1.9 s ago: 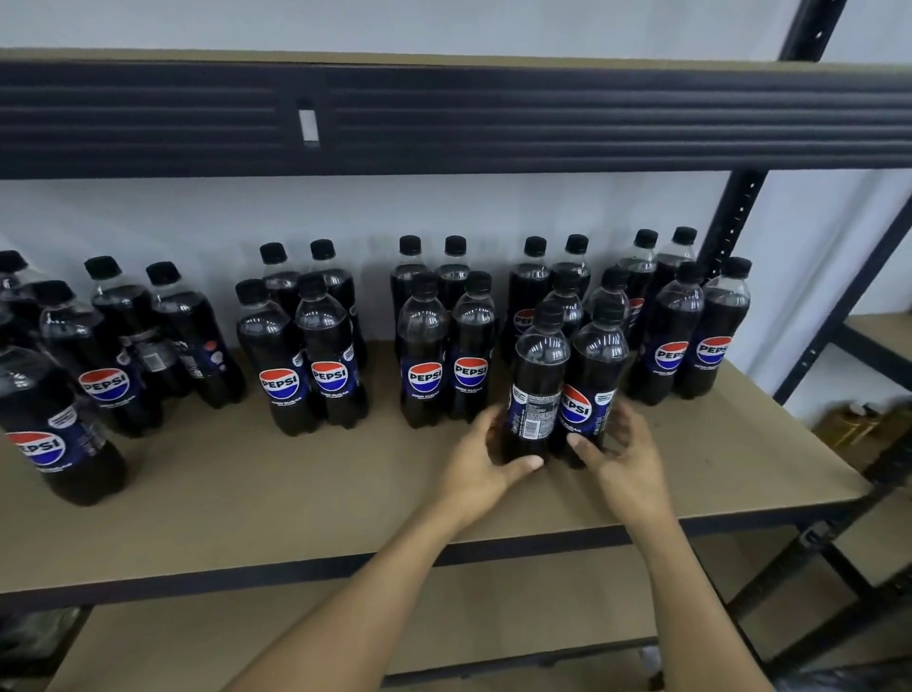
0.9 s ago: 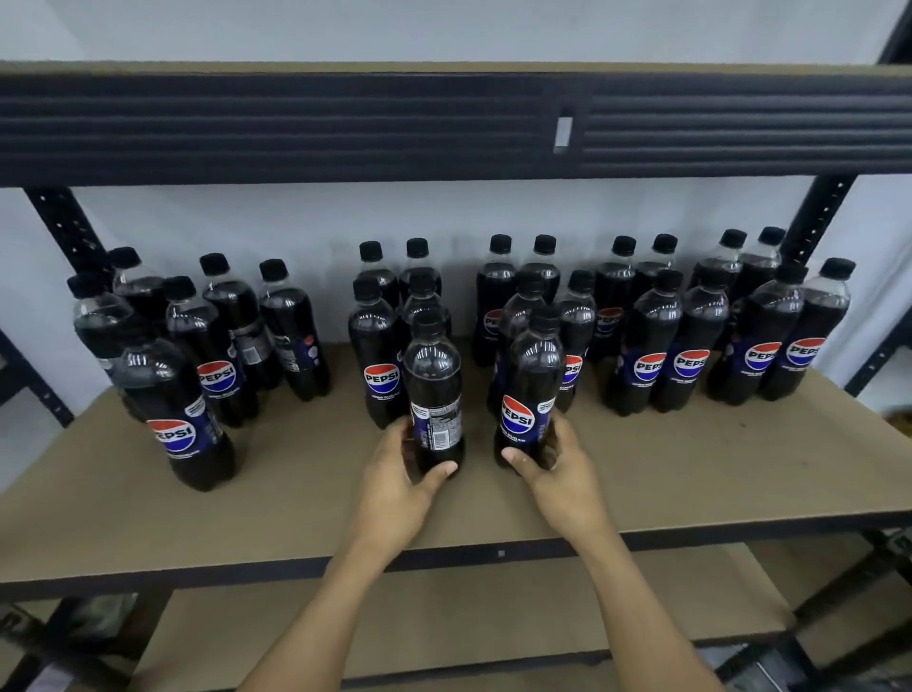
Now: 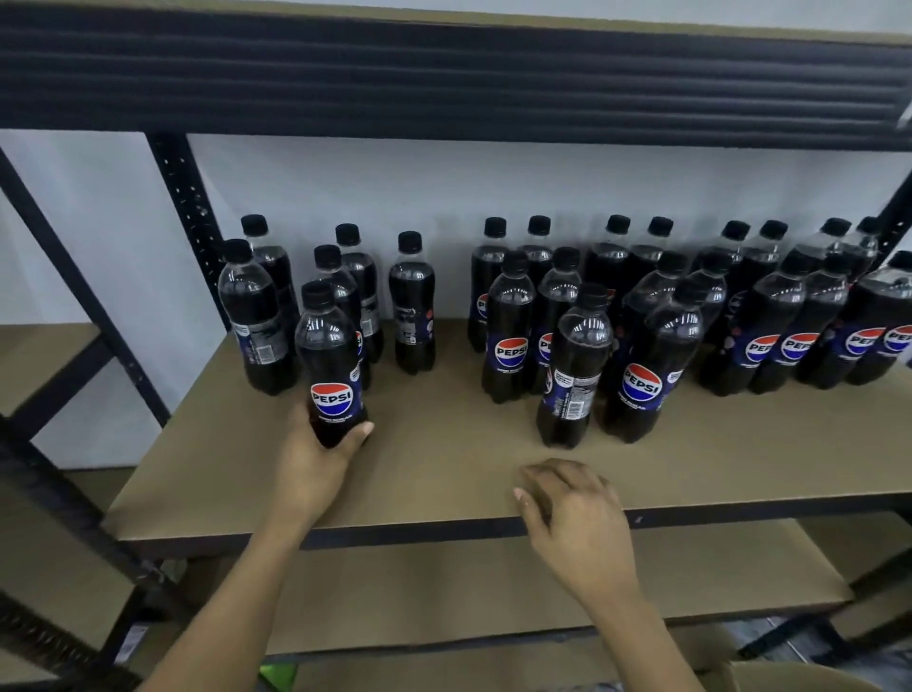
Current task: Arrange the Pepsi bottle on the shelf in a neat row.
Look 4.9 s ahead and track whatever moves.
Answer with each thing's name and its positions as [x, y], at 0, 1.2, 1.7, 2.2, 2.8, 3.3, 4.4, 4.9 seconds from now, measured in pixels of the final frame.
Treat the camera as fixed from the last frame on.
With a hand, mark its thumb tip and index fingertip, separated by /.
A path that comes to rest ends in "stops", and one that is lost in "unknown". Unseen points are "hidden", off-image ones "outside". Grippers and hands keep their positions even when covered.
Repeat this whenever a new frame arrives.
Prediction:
Pepsi bottle: [331, 367] [200, 377] stops
Pepsi bottle: [342, 297] [342, 297] [339, 317] [288, 363] [280, 364] [276, 350] stops
left hand: [371, 425]/[325, 389] [253, 445]/[200, 434] [367, 367]/[334, 347] [324, 419]/[289, 391] [332, 450]/[313, 432] [380, 379]/[343, 344] [371, 344]/[347, 324] [369, 343]/[341, 323]
right hand: [522, 492]/[527, 476] [410, 442]/[426, 407] [408, 436]/[424, 403] [410, 438]/[424, 400] [409, 438]/[423, 402] [423, 396]/[443, 363] [403, 342]/[424, 309] [394, 344]/[434, 320]

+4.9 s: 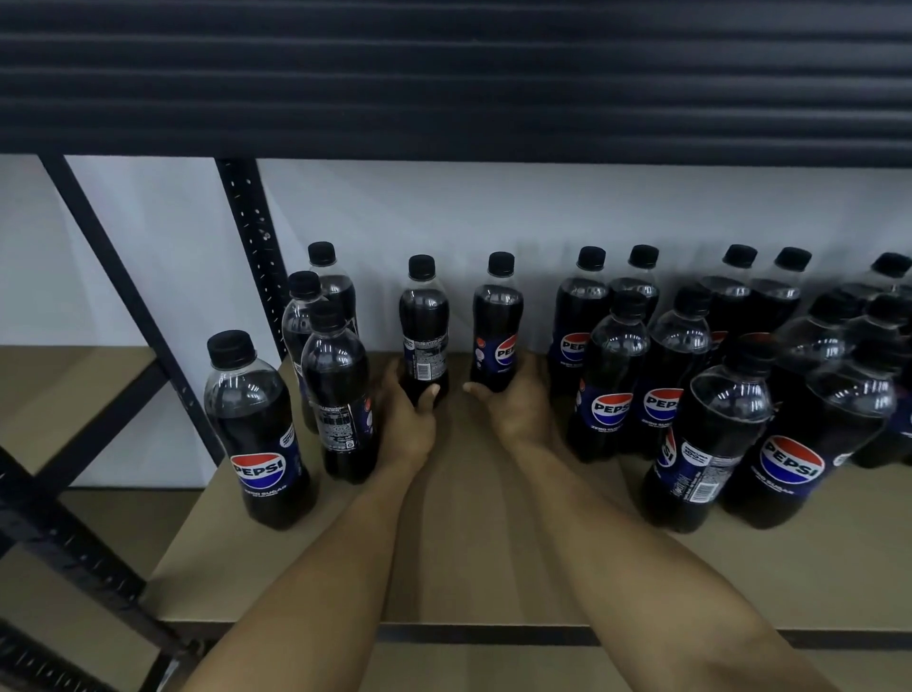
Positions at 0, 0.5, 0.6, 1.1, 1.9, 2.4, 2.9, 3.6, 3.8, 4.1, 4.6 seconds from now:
Pepsi bottle: [423, 331] [424, 329] [424, 330] [425, 329] [429, 325] [443, 319] [450, 318] stops
left hand: [435, 384]/[404, 359] [432, 385]/[409, 366] [431, 384]/[407, 365] [432, 384]/[409, 363] [455, 375]/[398, 359] [453, 380]/[421, 345] [481, 374]/[429, 355] [478, 383]/[438, 346] [479, 376]/[442, 356] [463, 382]/[436, 355] [459, 381]/[434, 353]
right hand: [463, 386]/[508, 358] [485, 391]/[504, 356] [481, 389]/[506, 357] stops

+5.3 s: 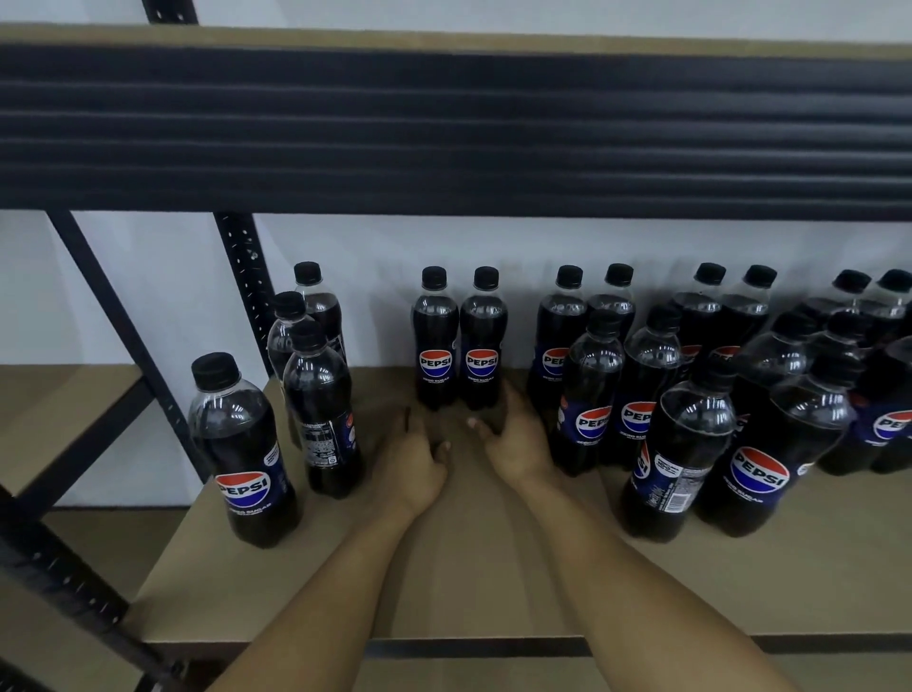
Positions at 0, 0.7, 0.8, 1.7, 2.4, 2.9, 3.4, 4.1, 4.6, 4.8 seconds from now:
Pepsi bottle: [678, 449] [678, 449] [678, 449] [686, 450] [670, 450] [624, 448] [533, 464] [412, 455] [423, 433] [431, 415]
Pepsi bottle: [778, 445] [778, 445] [778, 445] [778, 445] [778, 445] [778, 447] [677, 467] [505, 400] stops
Pepsi bottle: [589, 395] [589, 395] [589, 395] [568, 389] [584, 392] stops
left hand: [445, 442]/[423, 414] [451, 500]/[453, 477] [470, 505]/[469, 480] [583, 466]/[552, 421] [584, 471]/[552, 431] [628, 540]/[588, 458] [565, 549]/[514, 491] [434, 532]/[396, 482] [430, 512]/[417, 456] [448, 485]/[422, 438]
right hand: [470, 419]/[498, 380] [527, 545]/[528, 502] [570, 552]/[569, 525] [657, 518]/[692, 473] [652, 532]/[673, 466] [750, 505]/[810, 476] [641, 542]/[678, 477] [489, 469]/[521, 406] [486, 469]/[515, 426] [488, 469]/[516, 426]

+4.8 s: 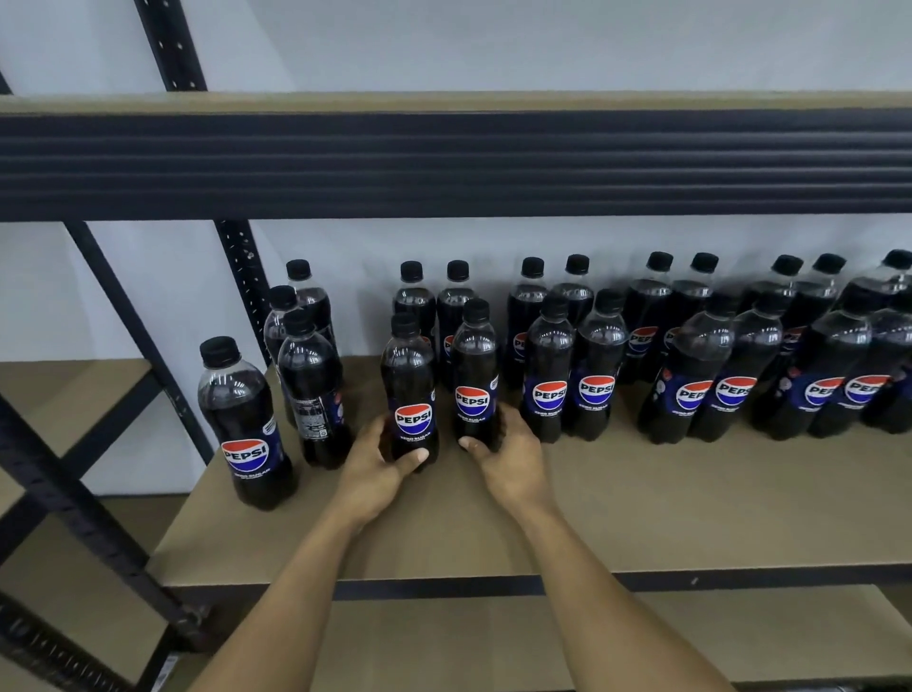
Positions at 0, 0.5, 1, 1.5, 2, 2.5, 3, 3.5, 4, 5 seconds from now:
Pepsi bottle: [409, 392] [424, 377] stops
Pepsi bottle: [475, 377] [475, 378] [474, 375] [474, 374] [462, 349] stops
Pepsi bottle: [245, 425] [245, 425] [245, 425] [245, 425] [245, 425] [241, 425] [242, 425] [262, 426] [339, 431] [468, 416]
Pepsi bottle: [314, 390] [314, 390] [314, 390] [314, 390] [314, 390] [314, 390] [316, 397] [471, 418] [534, 409] [532, 408]
left hand: [425, 453]/[402, 415] [441, 435]/[410, 406] [436, 436]/[406, 407] [430, 436]/[407, 404] [426, 458]/[401, 427] [273, 466]/[212, 435] [267, 481]/[223, 439] [278, 490]/[243, 445] [354, 496]/[322, 444] [361, 497]/[360, 475]
right hand: [462, 440]/[487, 402] [462, 440]/[491, 402] [469, 438]/[488, 396] [467, 437]/[489, 399] [468, 454]/[497, 414] [388, 501]/[399, 446] [306, 466]/[329, 426] [444, 482]/[477, 438] [504, 469]/[543, 427] [475, 520]/[491, 502]

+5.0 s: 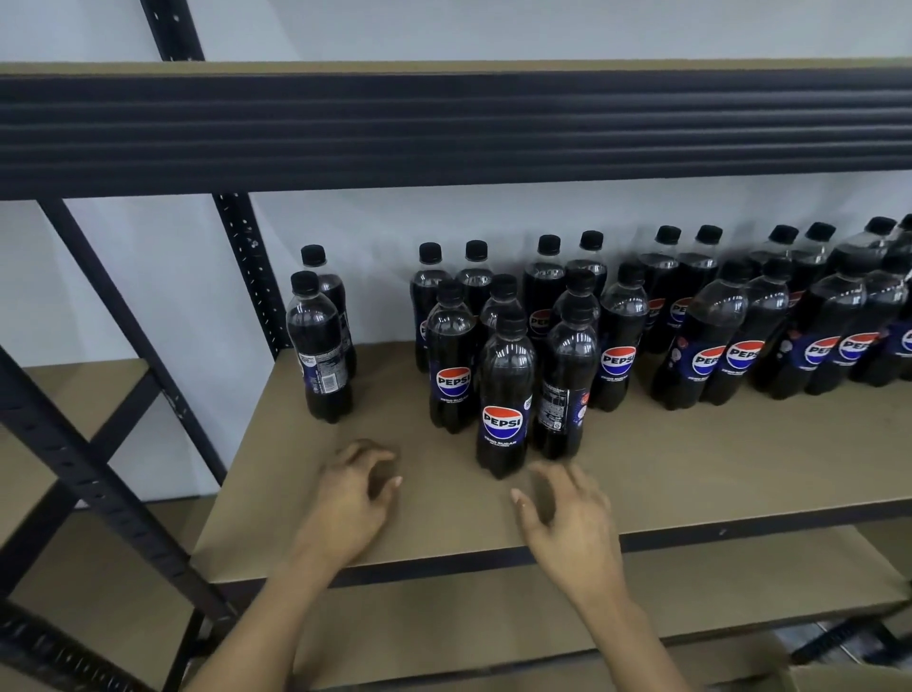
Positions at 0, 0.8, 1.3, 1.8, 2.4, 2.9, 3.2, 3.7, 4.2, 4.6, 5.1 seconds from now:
Pepsi bottle: [319, 348] [319, 348] [307, 346] [256, 354] [258, 351] [258, 351] [259, 350] [259, 351] [263, 351] [265, 351] [280, 339]
Pepsi bottle: [326, 291] [326, 291] [326, 291] [322, 313] [341, 316] [349, 317] stops
left hand: [400, 479]/[395, 458] [314, 470]/[303, 443] [330, 399]/[309, 364] [295, 404]/[258, 374] [296, 402]/[258, 374] [295, 401]/[258, 374] [295, 399]/[258, 373] [295, 401]/[257, 373] [296, 401]/[260, 374] [296, 403]/[262, 374] [299, 396]/[275, 360]
right hand: [519, 491]/[531, 473] [346, 459]/[365, 419] [367, 440]/[380, 408] [318, 377]/[346, 353] [335, 375]/[349, 345] [356, 376]/[356, 345] [334, 373]/[372, 336] [335, 368]/[366, 339] [340, 374]/[372, 335] [345, 375]/[369, 344] [345, 373]/[367, 342]

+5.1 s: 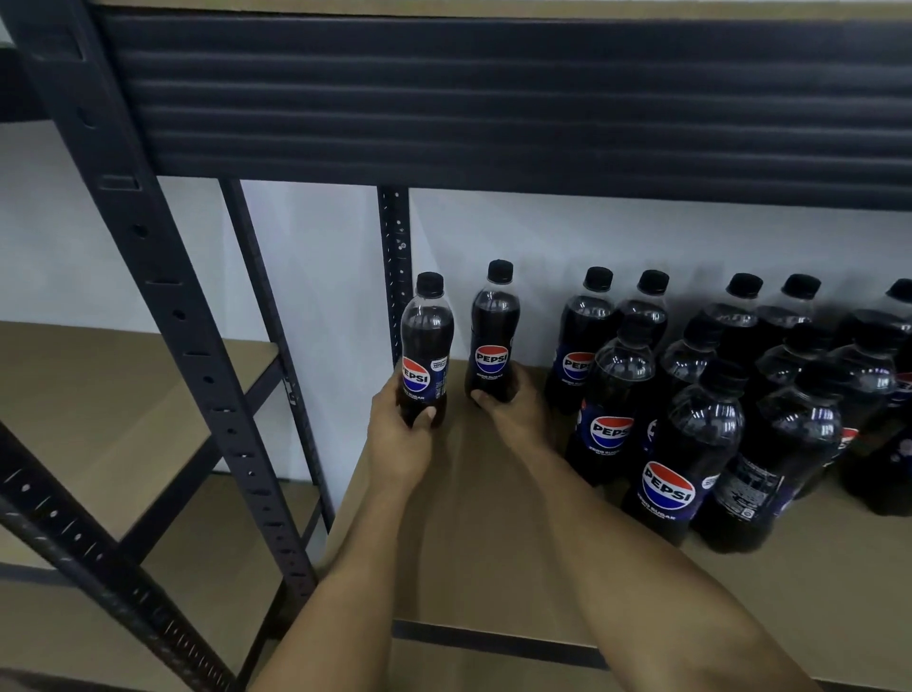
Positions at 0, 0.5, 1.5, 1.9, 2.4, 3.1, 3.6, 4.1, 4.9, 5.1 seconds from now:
Pepsi bottle: [684, 455] [684, 455] [684, 455] [684, 455] [684, 455] [680, 460] [626, 470] [451, 439] [424, 432] [427, 430]
Pepsi bottle: [768, 459] [768, 459] [768, 459] [768, 459] [768, 459] [767, 460] [732, 470] [637, 470] [501, 378] [500, 381]
Pepsi bottle: [425, 351] [440, 329] [439, 328] [443, 321] stops
left hand: [428, 413]/[409, 371] [458, 385]/[423, 359] [444, 386]/[430, 353] [438, 423]/[421, 373] [448, 477]/[431, 438] [652, 533]/[628, 474] [649, 557]/[623, 497] [474, 508]/[444, 454] [448, 490]/[413, 441] [426, 504]/[398, 437]
right hand: [472, 394]/[497, 364] [482, 389]/[494, 364] [475, 392]/[492, 365] [471, 405]/[505, 370] [500, 511]/[514, 473] [750, 519]/[809, 494] [718, 546]/[743, 491] [617, 553]/[632, 483] [474, 437]/[500, 401] [489, 440]/[499, 405]

